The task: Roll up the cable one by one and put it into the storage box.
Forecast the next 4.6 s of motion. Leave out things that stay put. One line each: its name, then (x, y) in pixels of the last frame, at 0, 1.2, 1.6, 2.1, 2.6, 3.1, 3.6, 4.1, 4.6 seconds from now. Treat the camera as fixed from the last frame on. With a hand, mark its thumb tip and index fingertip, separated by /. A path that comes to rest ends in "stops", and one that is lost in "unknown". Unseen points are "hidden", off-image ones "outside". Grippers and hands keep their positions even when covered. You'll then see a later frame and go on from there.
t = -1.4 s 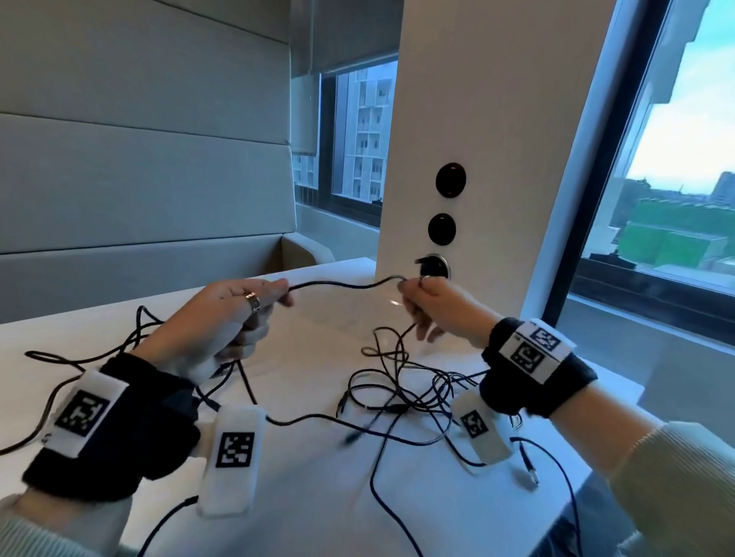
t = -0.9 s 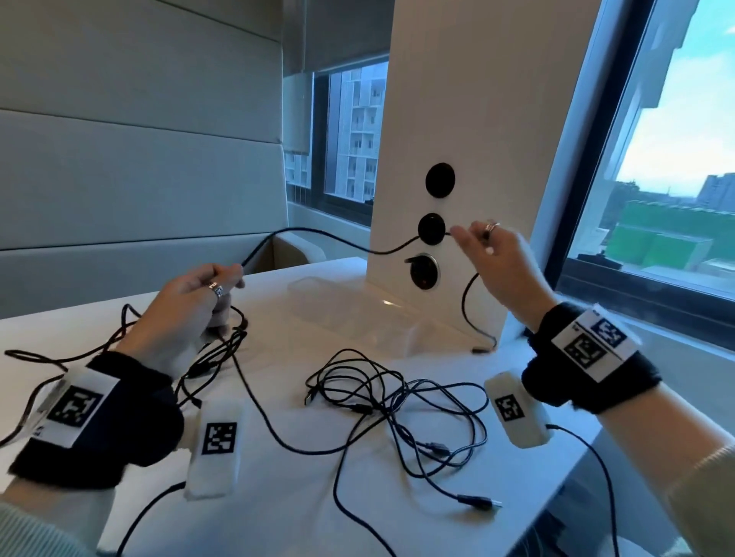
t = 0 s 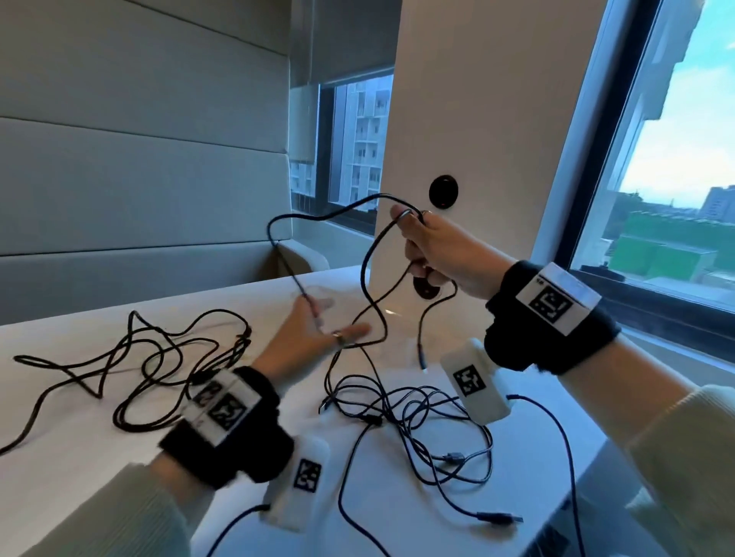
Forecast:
black cable: (367, 230) (349, 275) (376, 248) (389, 255) (405, 290) (417, 314) (354, 328) (312, 320) (297, 320)
short black cable: (425, 431) (425, 431) (420, 367) (393, 368) (381, 393) (379, 412) stops
long black USB cable: (385, 425) (385, 425) (397, 391) (370, 401) (362, 407) (357, 416) stops
left hand: (371, 322)/(335, 304) (378, 276)/(363, 273) (389, 308)/(380, 319) (357, 322)/(342, 326) (331, 301)/(337, 287) (383, 344)/(372, 319) (373, 357)/(373, 322) (286, 285)/(253, 328) (275, 314)/(247, 329)
right hand: (393, 209)/(401, 235) (394, 260)/(376, 256) (415, 174)/(415, 184) (464, 210)/(448, 218) (422, 243)/(420, 258) (417, 274)/(419, 285) (354, 304)/(337, 291) (357, 340)/(334, 339) (319, 330)/(314, 332)

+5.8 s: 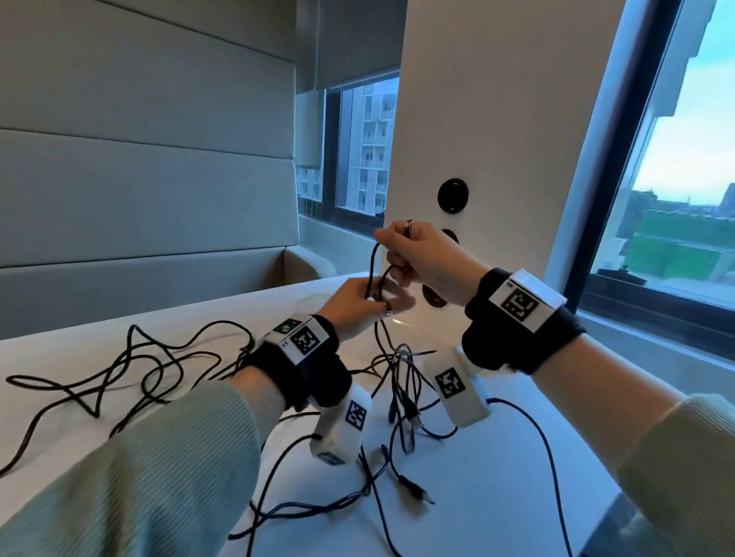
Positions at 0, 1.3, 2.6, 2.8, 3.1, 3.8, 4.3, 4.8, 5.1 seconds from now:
black cable: (376, 281) (425, 289) (475, 246) (449, 236) (407, 240) (152, 284) (169, 315) (162, 367) (174, 384)
short black cable: (402, 396) (402, 396) (402, 396) (402, 396) (402, 396) (402, 396) (397, 456) (415, 426) (426, 432)
long black USB cable: (379, 448) (379, 448) (379, 448) (379, 448) (379, 448) (379, 448) (356, 454) (384, 422) (393, 424)
left hand: (415, 300)/(410, 300) (322, 336)/(319, 355) (362, 381)/(336, 291) (363, 325)/(374, 340) (351, 264)/(333, 282) (252, 276)/(239, 276) (153, 307)/(148, 303) (169, 357)/(153, 333) (200, 346)/(191, 314)
right hand: (374, 231)/(392, 247) (477, 247)/(487, 262) (543, 175)/(542, 208) (519, 169)/(511, 208) (486, 192)/(478, 229) (354, 346)/(351, 336) (408, 428)/(405, 416) (424, 401)/(418, 378) (426, 387)/(421, 377)

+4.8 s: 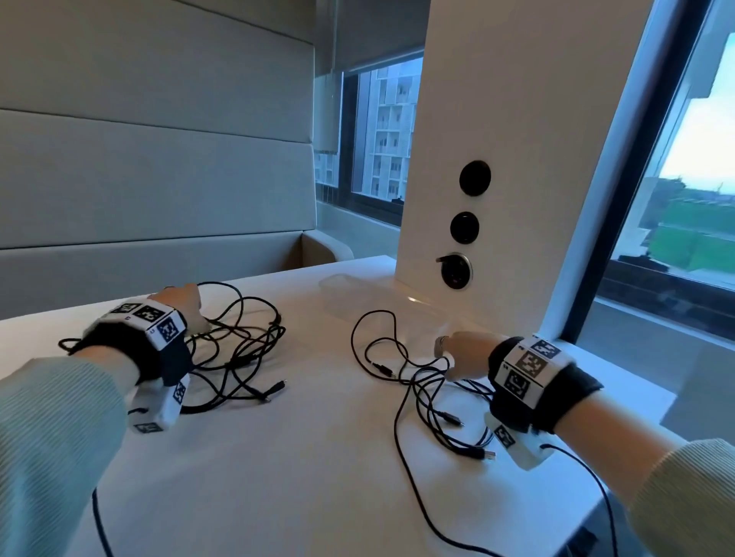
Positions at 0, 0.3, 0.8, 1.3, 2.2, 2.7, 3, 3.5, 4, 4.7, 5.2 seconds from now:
black cable: (224, 322) (242, 329) stops
short black cable: (436, 396) (446, 402) (450, 404) (448, 415) (513, 279) (523, 253) (494, 266) (468, 251) (443, 254) (526, 240) (461, 331)
long black USB cable: (408, 390) (415, 393) (417, 401) (411, 417) (376, 382) (395, 389) (430, 396) (430, 396) (430, 396) (389, 393) (395, 389)
left hand: (207, 327)/(192, 305) (237, 317)/(227, 288) (404, 359)/(400, 333) (440, 383)/(423, 381) (357, 348)/(365, 340) (366, 395)/(381, 344) (428, 339)/(423, 362) (402, 314)/(424, 314) (426, 292)/(423, 312) (373, 371)/(377, 367) (396, 330)/(390, 356)
right hand: (444, 373)/(438, 352) (447, 360)/(442, 351) (470, 385)/(467, 381) (464, 383)/(461, 400) (616, 241)/(602, 247) (624, 231)/(609, 233) (562, 233)/(549, 237) (559, 207)/(553, 213) (425, 326)/(421, 253) (571, 224)/(580, 250) (436, 312)/(464, 322)

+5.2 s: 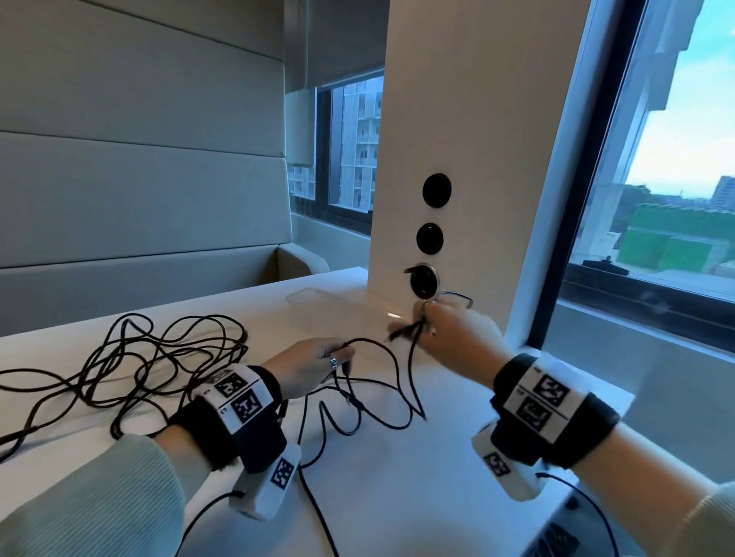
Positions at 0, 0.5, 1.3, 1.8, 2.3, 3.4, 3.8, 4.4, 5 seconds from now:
short black cable: (413, 345) (436, 303) (328, 360) (283, 342) (149, 332) (161, 360) (161, 360) hidden hidden
long black USB cable: (345, 408) (345, 423) (316, 438) (316, 438) (316, 438) (379, 437) (402, 425) (352, 352) (311, 349)
left hand: (355, 345)/(349, 372) (339, 358)/(343, 372) (356, 355)/(333, 341) (293, 345)/(270, 326) (149, 337)/(137, 336) (342, 380)/(344, 398) (314, 311)/(311, 337) (305, 306)/(326, 307) (340, 312)/(363, 301)
right hand: (390, 325)/(420, 335) (453, 268)/(434, 276) (349, 300)/(345, 319) (315, 337)/(307, 300) (333, 435)/(328, 402) (403, 378)/(390, 384) (416, 346)/(409, 328) (372, 370)/(384, 313) (339, 373)/(337, 399)

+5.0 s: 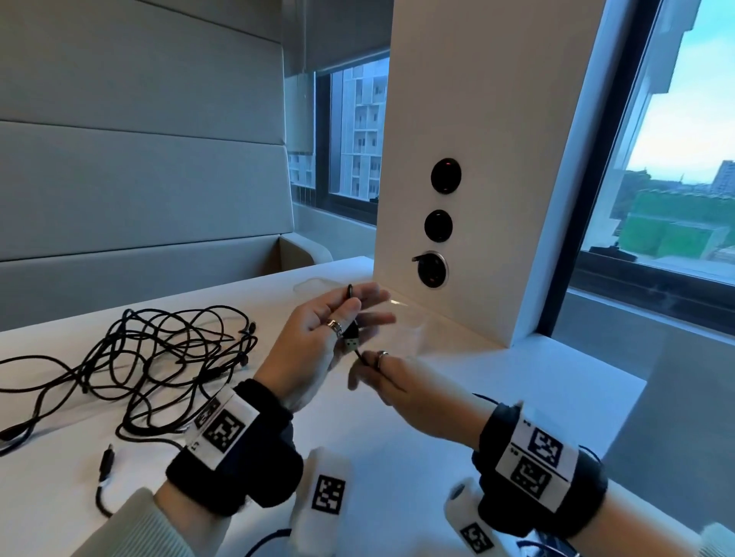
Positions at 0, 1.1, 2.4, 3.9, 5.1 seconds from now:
long black USB cable: (354, 339) (308, 318) (351, 363) (332, 320) (329, 309)
left hand: (356, 301)/(380, 289) (314, 276)/(337, 260) (382, 342)/(387, 376) (361, 322)/(373, 314) (359, 298)/(372, 291)
right hand: (356, 362)/(354, 389) (352, 379)/(349, 391) (400, 323)/(398, 326) (383, 346)/(377, 354) (377, 371)/(370, 371)

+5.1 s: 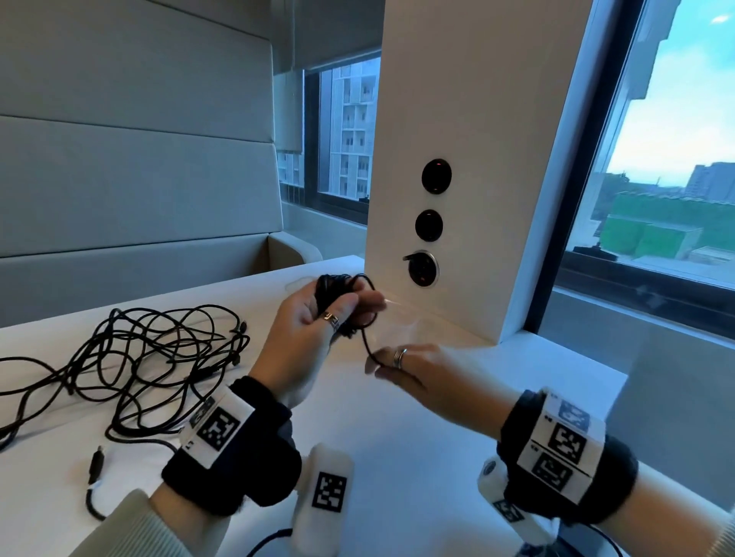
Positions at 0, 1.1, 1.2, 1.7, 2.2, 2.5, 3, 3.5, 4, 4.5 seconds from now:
long black USB cable: (341, 303) (361, 333) (381, 358) (347, 308) (374, 360) (373, 355) (376, 348) (369, 348) (370, 340) (375, 338)
left hand: (355, 296)/(368, 289) (369, 324)/(374, 336) (384, 324)/(392, 357) (358, 306)/(369, 299) (385, 362)/(392, 359) (385, 353)/(386, 357) (378, 330)/(376, 331) (361, 327)/(364, 341) (363, 325)/(371, 333) (371, 323)/(384, 328)
right hand: (373, 368)/(365, 368) (390, 336)/(385, 341) (399, 310)/(393, 316) (360, 389)/(361, 392) (386, 345)/(370, 350) (389, 337)/(374, 350) (378, 329)/(388, 351) (405, 321)/(397, 334) (377, 321)/(379, 322) (368, 336)/(373, 317)

